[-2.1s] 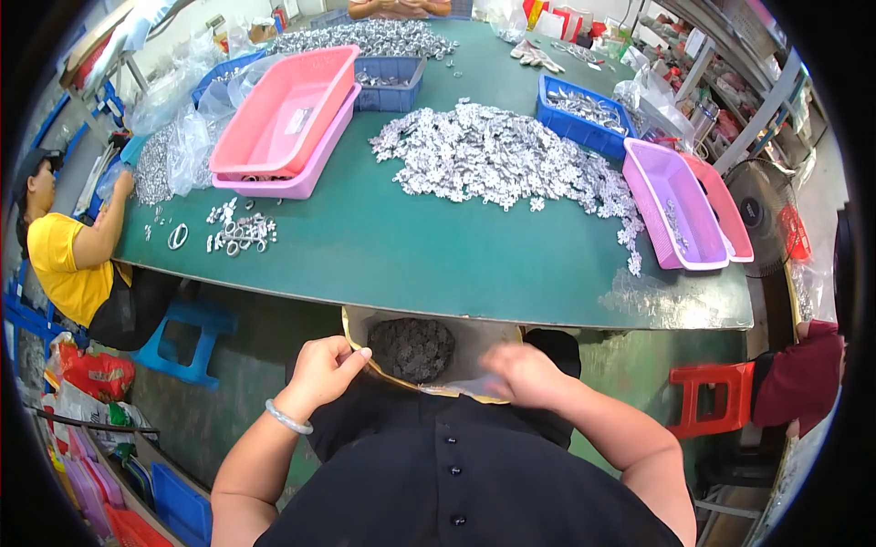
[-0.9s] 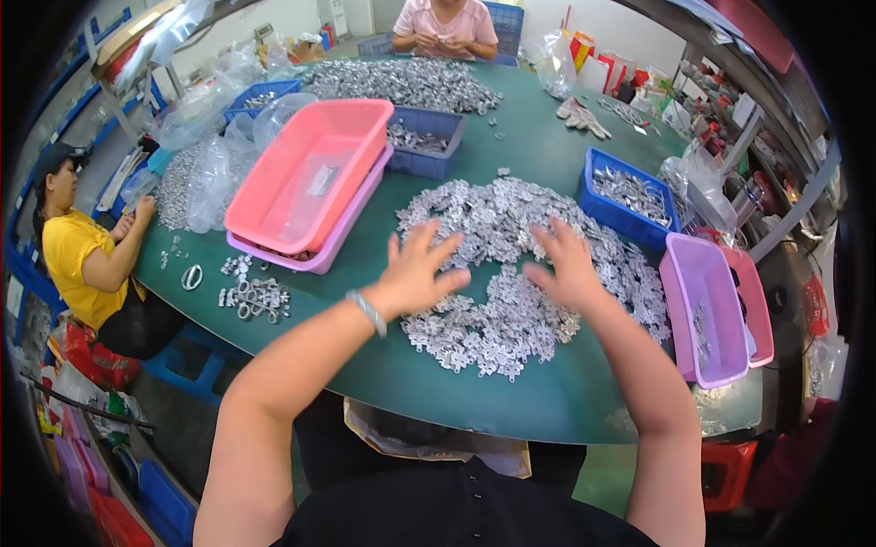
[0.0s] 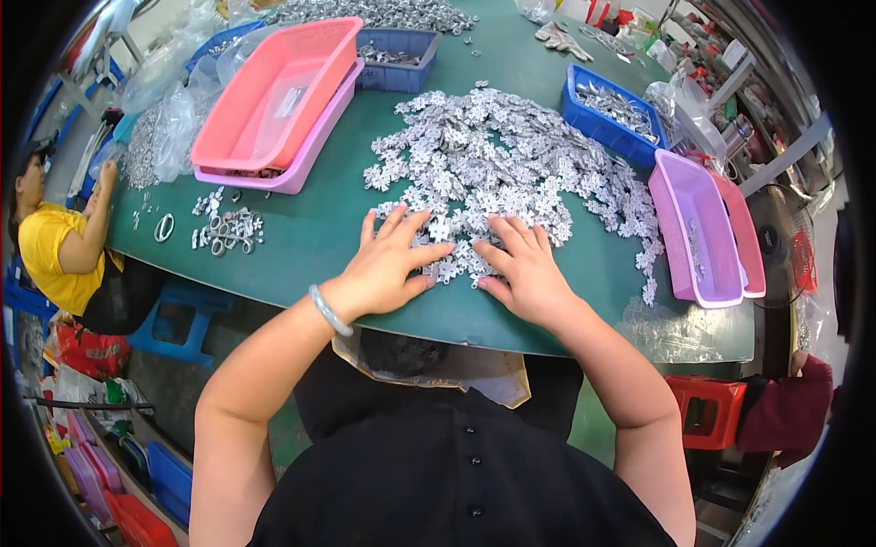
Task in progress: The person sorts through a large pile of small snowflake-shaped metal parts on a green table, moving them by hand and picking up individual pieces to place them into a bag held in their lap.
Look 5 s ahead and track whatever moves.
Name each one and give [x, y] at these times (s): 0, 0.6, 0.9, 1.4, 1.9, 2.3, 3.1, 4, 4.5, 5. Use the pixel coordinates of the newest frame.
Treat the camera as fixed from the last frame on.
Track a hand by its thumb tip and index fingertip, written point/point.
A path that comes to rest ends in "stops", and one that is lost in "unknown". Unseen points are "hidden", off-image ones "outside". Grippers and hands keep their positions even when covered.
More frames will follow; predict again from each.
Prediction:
left hand: [427, 283]/[449, 248] [428, 319]/[435, 288] [441, 332]/[444, 295] [405, 327]/[411, 298] [397, 323]/[397, 293] outside outside [408, 325]/[410, 296] [410, 297]/[406, 273] [414, 309]/[418, 290]
right hand: [482, 284]/[479, 243] [498, 313]/[499, 292] [498, 323]/[498, 310] [511, 311]/[505, 290] [504, 311]/[509, 297] [532, 303]/[537, 294] [511, 322]/[511, 307] [534, 316]/[533, 304] [522, 308]/[518, 292] [476, 284]/[470, 260]

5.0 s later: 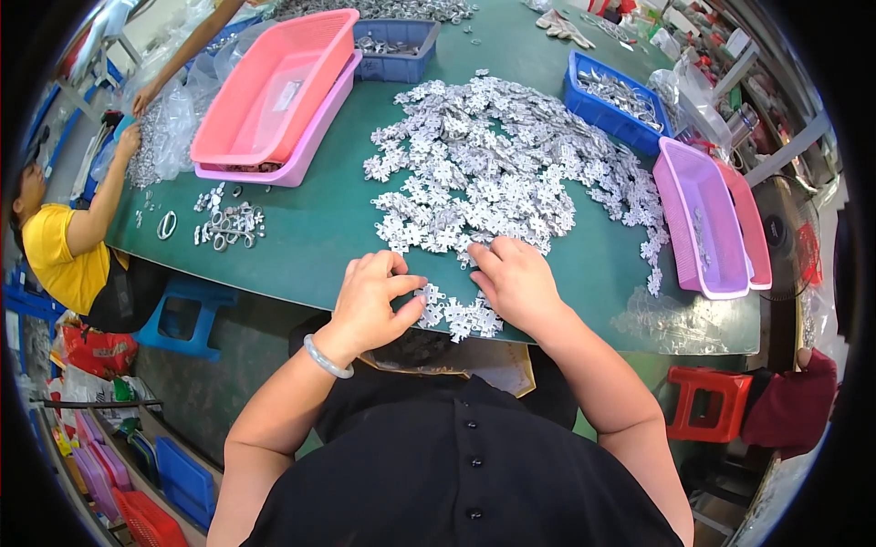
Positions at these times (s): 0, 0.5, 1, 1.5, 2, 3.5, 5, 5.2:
left hand: [416, 300]/[420, 281] [429, 257]/[429, 246] [409, 284]/[411, 271] [405, 282]/[418, 256] [392, 285]/[406, 267] [447, 318]/[440, 272] [450, 323]/[444, 289] [449, 322]/[443, 295]
right hand: [478, 274]/[472, 250] [463, 274]/[471, 251] [476, 286]/[471, 269] [463, 289]/[454, 280] [485, 277]/[484, 255] [468, 333]/[469, 299] [458, 313]/[470, 299] [457, 314]/[468, 299]

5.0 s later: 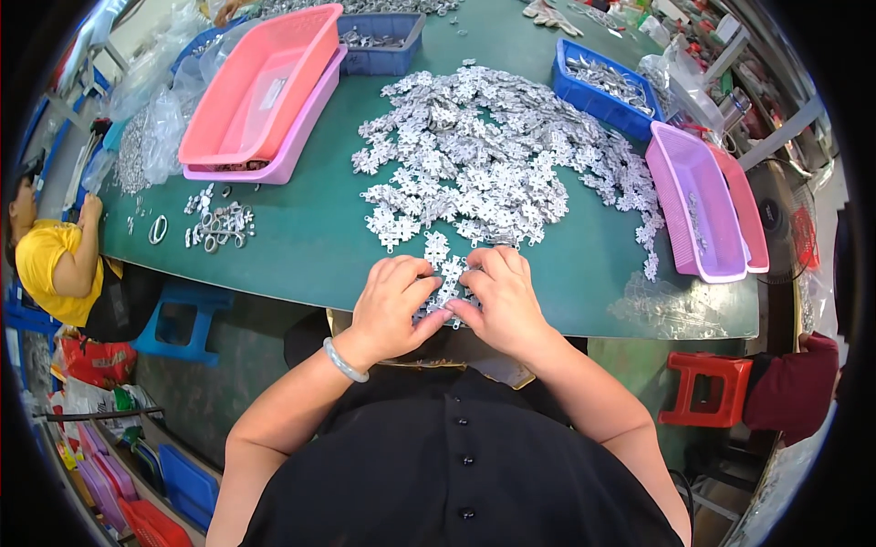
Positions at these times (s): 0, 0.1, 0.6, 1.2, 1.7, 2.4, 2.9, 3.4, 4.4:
single snowflake-shaped metal part: hidden hidden [459, 272] [497, 256] hidden hidden hidden hidden hidden
left hand: [445, 314]/[438, 280] [444, 314]/[437, 287] [441, 286]/[437, 278] [434, 280]/[434, 275] [428, 268]/[433, 255] [408, 314]/[391, 279] [413, 322]/[402, 292] [410, 316]/[388, 269] [394, 271]/[385, 243]
right hand: [454, 304]/[464, 289] [452, 305]/[462, 290] [463, 272]/[465, 271] [502, 256]/[503, 252] [715, 206]/[728, 193] [482, 329]/[494, 300] [491, 327]/[493, 311] [487, 335]/[495, 292] [418, 274]/[417, 240]

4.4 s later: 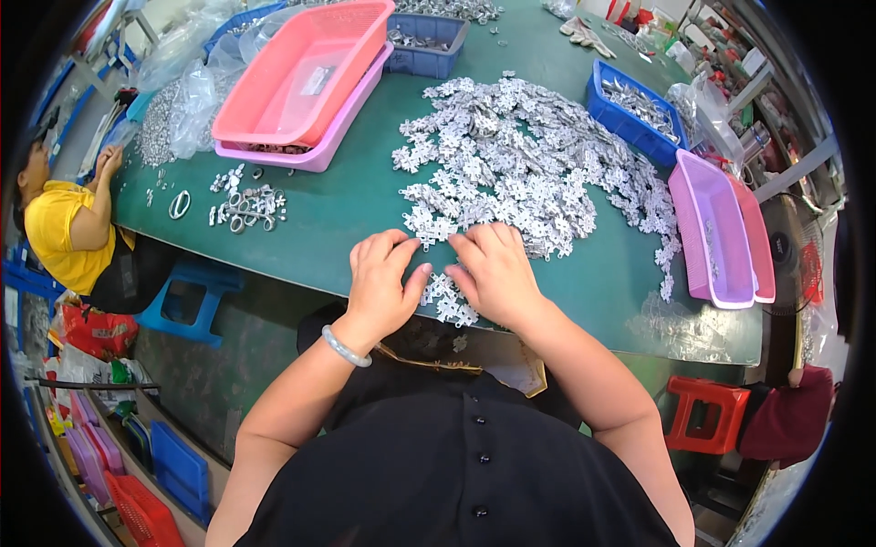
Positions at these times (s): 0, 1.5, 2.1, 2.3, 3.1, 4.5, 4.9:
left hand: [425, 271]/[420, 242] [417, 267]/[411, 238] [412, 255]/[411, 234] [415, 262]/[411, 249] [446, 274]/[449, 259] [423, 261]/[426, 231] [401, 237]/[409, 217]
right hand: [449, 275]/[451, 242] [458, 256]/[455, 238] [448, 222]/[454, 214] [455, 221]/[454, 216] [478, 245]/[475, 227] [489, 251]/[478, 240] [493, 247]/[502, 215]

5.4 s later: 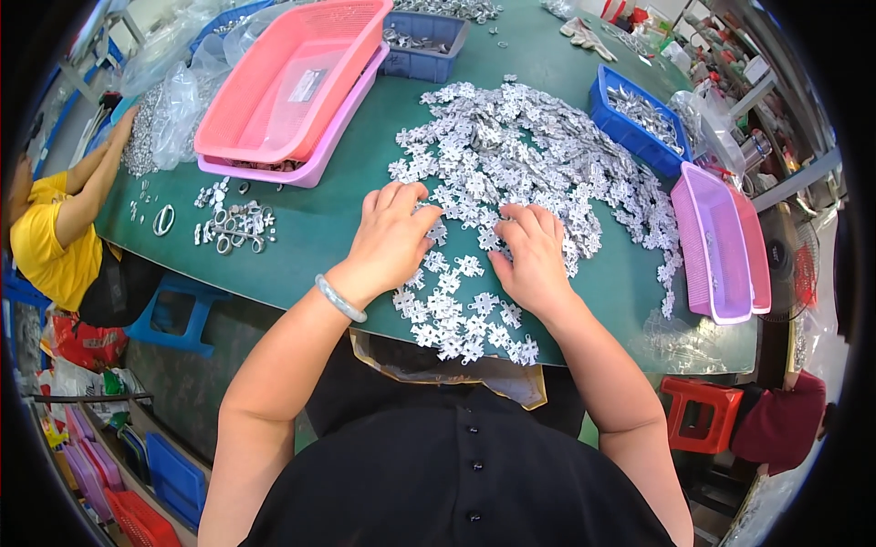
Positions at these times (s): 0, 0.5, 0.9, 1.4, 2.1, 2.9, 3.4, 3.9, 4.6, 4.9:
left hand: [423, 241]/[440, 210] [423, 243]/[428, 225] [437, 293]/[439, 268] [453, 353]/[454, 276] [474, 328]/[461, 263] [472, 314]/[469, 259] [473, 308]/[473, 289] [470, 302]/[476, 278] [473, 301]/[471, 282] [472, 306]/[487, 289]
right hand: [494, 255]/[497, 231] [489, 256]/[488, 244] [492, 274]/[482, 259] [489, 291]/[471, 270] [488, 280]/[472, 256] [517, 287]/[513, 268] [510, 288]/[510, 265] [510, 285]/[505, 262] [534, 289]/[534, 273] [534, 303]/[535, 286]

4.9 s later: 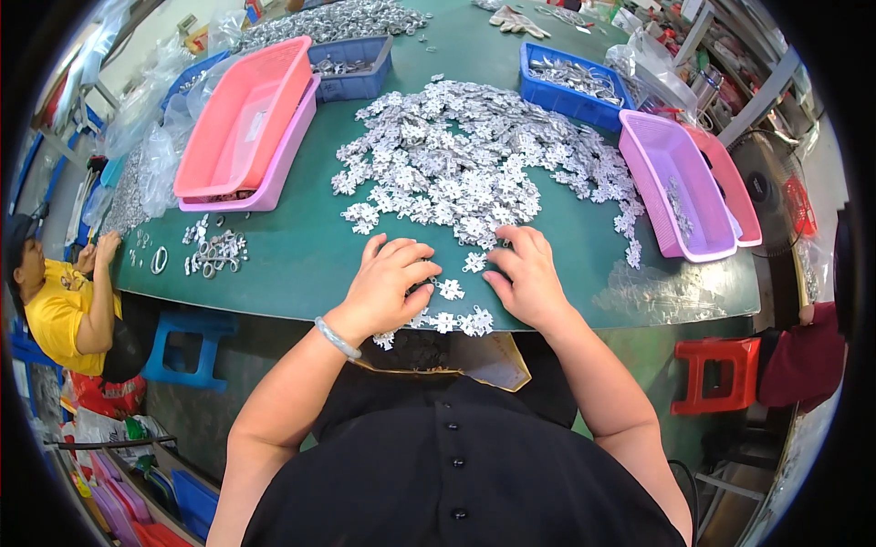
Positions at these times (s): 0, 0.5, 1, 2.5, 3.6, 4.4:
left hand: [426, 289]/[437, 271] [447, 292]/[452, 273] [444, 288]/[445, 271] [470, 282]/[473, 256] [449, 292]/[456, 271] [446, 281]/[459, 271]
right hand: [488, 278]/[485, 261] [477, 254]/[472, 235] [485, 257]/[478, 235] [500, 242]/[503, 224] [513, 269]/[515, 250] [492, 276]/[494, 262]

